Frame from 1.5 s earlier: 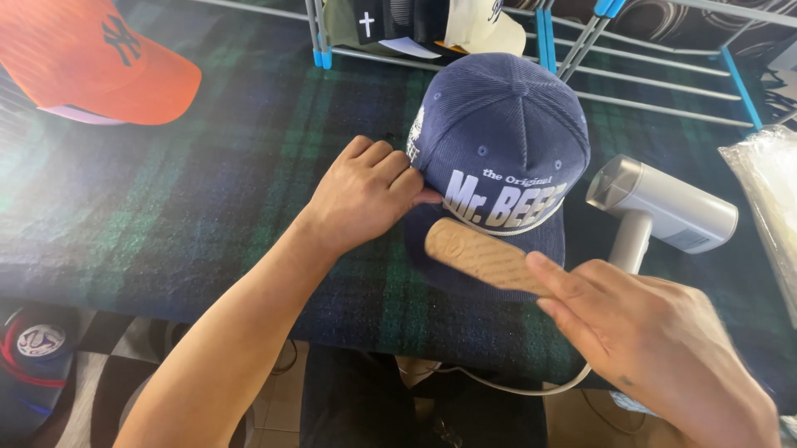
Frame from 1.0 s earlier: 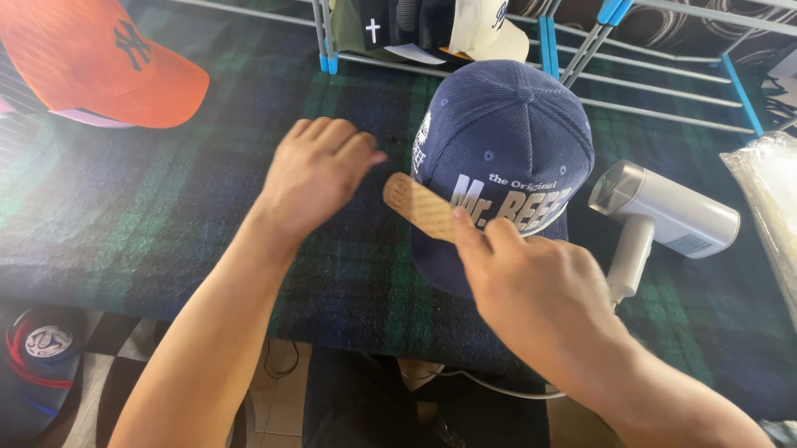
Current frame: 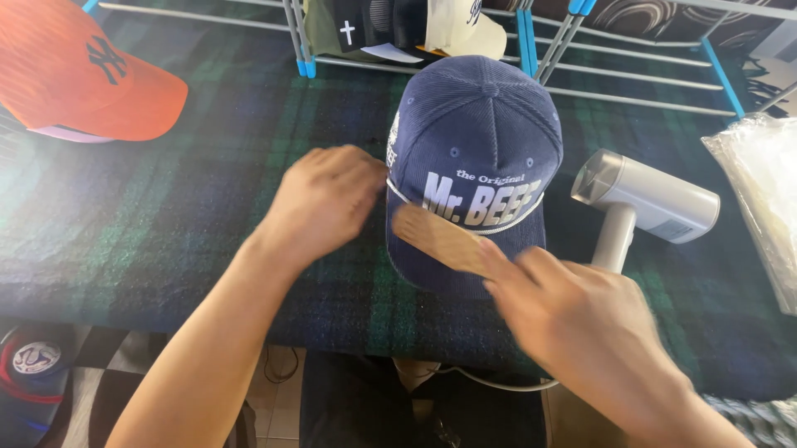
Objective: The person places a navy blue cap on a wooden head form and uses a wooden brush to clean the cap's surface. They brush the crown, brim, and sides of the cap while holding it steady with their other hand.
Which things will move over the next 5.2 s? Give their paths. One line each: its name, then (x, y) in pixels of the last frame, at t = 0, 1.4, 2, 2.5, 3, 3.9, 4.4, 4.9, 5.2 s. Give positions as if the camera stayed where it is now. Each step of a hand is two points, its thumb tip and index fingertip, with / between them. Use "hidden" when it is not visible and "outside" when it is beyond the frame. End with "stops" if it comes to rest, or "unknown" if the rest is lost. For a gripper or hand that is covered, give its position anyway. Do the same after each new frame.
wooden brush: (455, 245) (538, 237) (518, 271) (592, 229) (646, 199) (566, 225) (596, 236) (575, 247) (500, 339)
left hand: (367, 181)/(385, 177) (438, 197)/(448, 229) (457, 198)/(454, 220) (452, 206)/(453, 225) (448, 232)/(448, 245) (386, 219)/(409, 203) (371, 230)/(402, 202) (370, 234)/(380, 209) (379, 255)/(393, 228)
right hand: (499, 286)/(480, 244) (588, 250)/(573, 222) (576, 274)/(563, 245) (636, 248)/(629, 216) (678, 241)/(680, 211) (547, 230)/(542, 217) (636, 276)/(623, 227) (620, 302)/(600, 271) (566, 360)/(548, 330)

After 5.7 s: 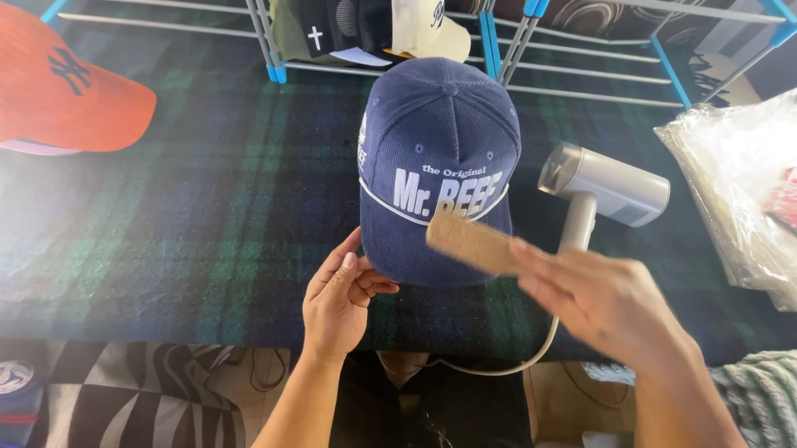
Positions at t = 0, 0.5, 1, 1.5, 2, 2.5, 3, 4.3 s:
wooden brush: (483, 248) (381, 272) (461, 68) (451, 78) (494, 31) (513, 70) (532, 108) (572, 113)
left hand: (349, 259)/(361, 229) (293, 257)/(368, 233) (381, 270)/(364, 229) stops
right hand: (527, 293)/(511, 256) (442, 291)/(407, 257) (511, 85)/(495, 63) (505, 86)/(489, 59) (526, 60)/(514, 52) (542, 110)/(515, 108) (556, 126)/(545, 121) (586, 163)/(581, 140)

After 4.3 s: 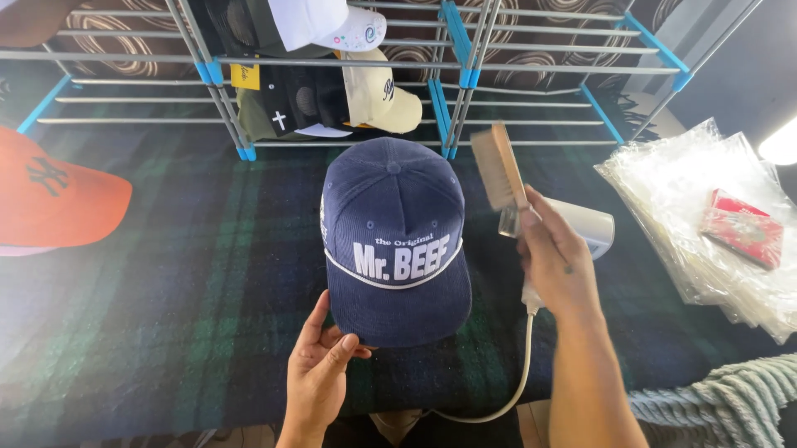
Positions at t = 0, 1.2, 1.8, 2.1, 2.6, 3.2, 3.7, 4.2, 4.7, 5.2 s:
wooden brush: (506, 177) (441, 133) (472, 178) (498, 204) (449, 167) (345, 217) (339, 146) (403, 111) (369, 124) (313, 146)
left hand: (350, 337)/(326, 294) (349, 336)/(325, 293) (350, 338)/(327, 293) (350, 337)/(326, 292) (345, 331)/(327, 290) (303, 264)/(311, 246) (318, 264)/(333, 253) (317, 265)/(332, 256) (308, 265)/(316, 255) (345, 213)/(301, 160)
right hand: (523, 220)/(519, 198) (478, 163)/(468, 148) (504, 225)/(492, 203) (514, 238)/(503, 225) (481, 224)/(470, 189) (410, 239)/(382, 207) (377, 136)/(370, 125) (445, 129)/(435, 116) (464, 157)/(467, 161) (356, 262)/(349, 212)

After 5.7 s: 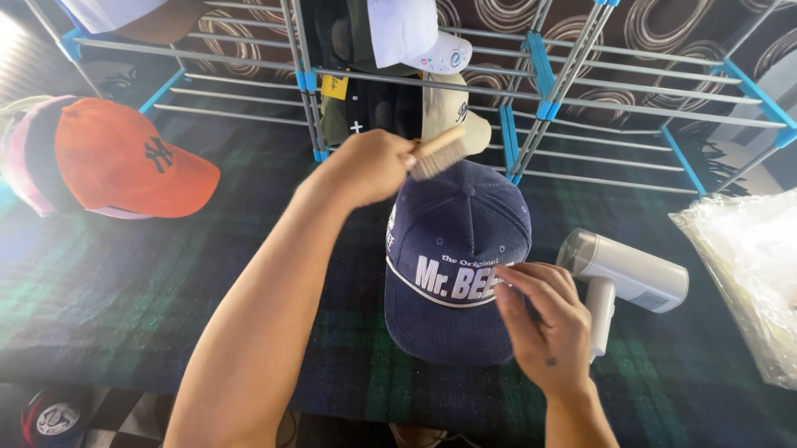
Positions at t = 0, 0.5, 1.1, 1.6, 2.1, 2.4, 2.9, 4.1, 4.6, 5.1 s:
wooden brush: (433, 152) (464, 188) (383, 226) (371, 256) (401, 170) (360, 243) (361, 216) (480, 162) (477, 144) (472, 119)
left hand: (405, 163)/(412, 170) (416, 221)/(430, 176) (375, 272)/(357, 236) (364, 296)/(355, 267) (367, 201)/(381, 170) (339, 266)/(339, 239) (340, 269)/(345, 226) (429, 164)/(463, 148) (379, 199)/(387, 205) (487, 155)/(466, 148)
right hand: (498, 290)/(496, 271) (513, 286)/(509, 275) (518, 295)/(513, 285) (514, 299)/(510, 290) (511, 300)/(508, 289) (511, 299)/(508, 288) (509, 300)/(505, 288) (512, 298)/(508, 287) (533, 289)/(530, 278) (478, 227)/(519, 149)

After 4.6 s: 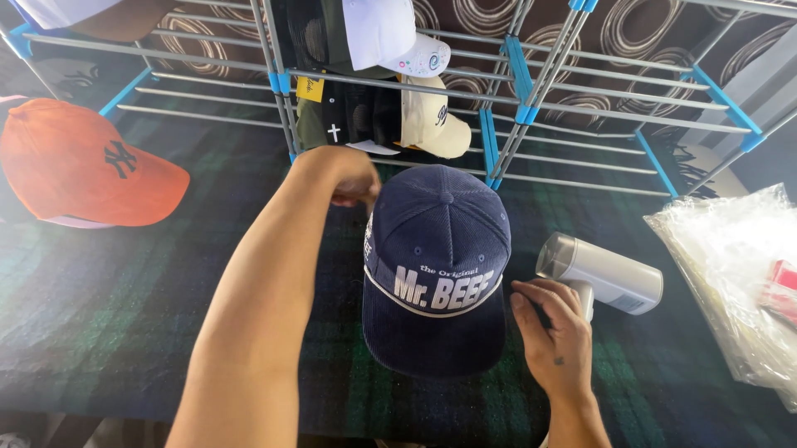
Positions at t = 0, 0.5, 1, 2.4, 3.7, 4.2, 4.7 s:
wooden brush: (458, 152) (452, 127) (451, 174) (446, 302) (374, 340) (442, 378) (520, 336)
left hand: (359, 206)/(368, 212) (467, 166)/(446, 157) (350, 260)/(336, 244) (359, 303)/(373, 283) (306, 296)/(374, 288) (319, 294)/(371, 285) (361, 305)/(369, 282)
right hand: (516, 299)/(513, 288) (458, 240)/(500, 160) (486, 209)/(474, 169) (503, 315)/(475, 267) (424, 373)/(391, 329) (486, 398)/(463, 361) (558, 379)/(543, 340)

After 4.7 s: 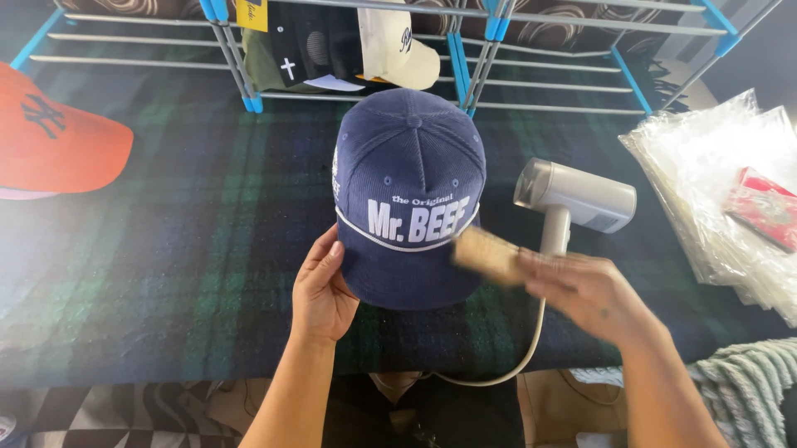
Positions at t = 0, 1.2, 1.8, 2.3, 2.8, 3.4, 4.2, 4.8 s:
wooden brush: (498, 260) (448, 270) (496, 192) (545, 162) (456, 244) (395, 270) (369, 258) (430, 290)
left hand: (337, 247)/(344, 225) (337, 247)/(342, 224) (339, 247)/(346, 223) (341, 246)/(347, 224) (340, 247)/(348, 224) (337, 246)/(345, 223) (297, 238)/(345, 223) (336, 230)/(337, 222)
right hand: (535, 295)/(520, 260) (482, 269)/(506, 256) (522, 203)/(535, 208) (551, 191)/(568, 199) (503, 241)/(526, 236) (422, 281)/(436, 242) (409, 289)/(386, 252) (482, 301)/(455, 273)

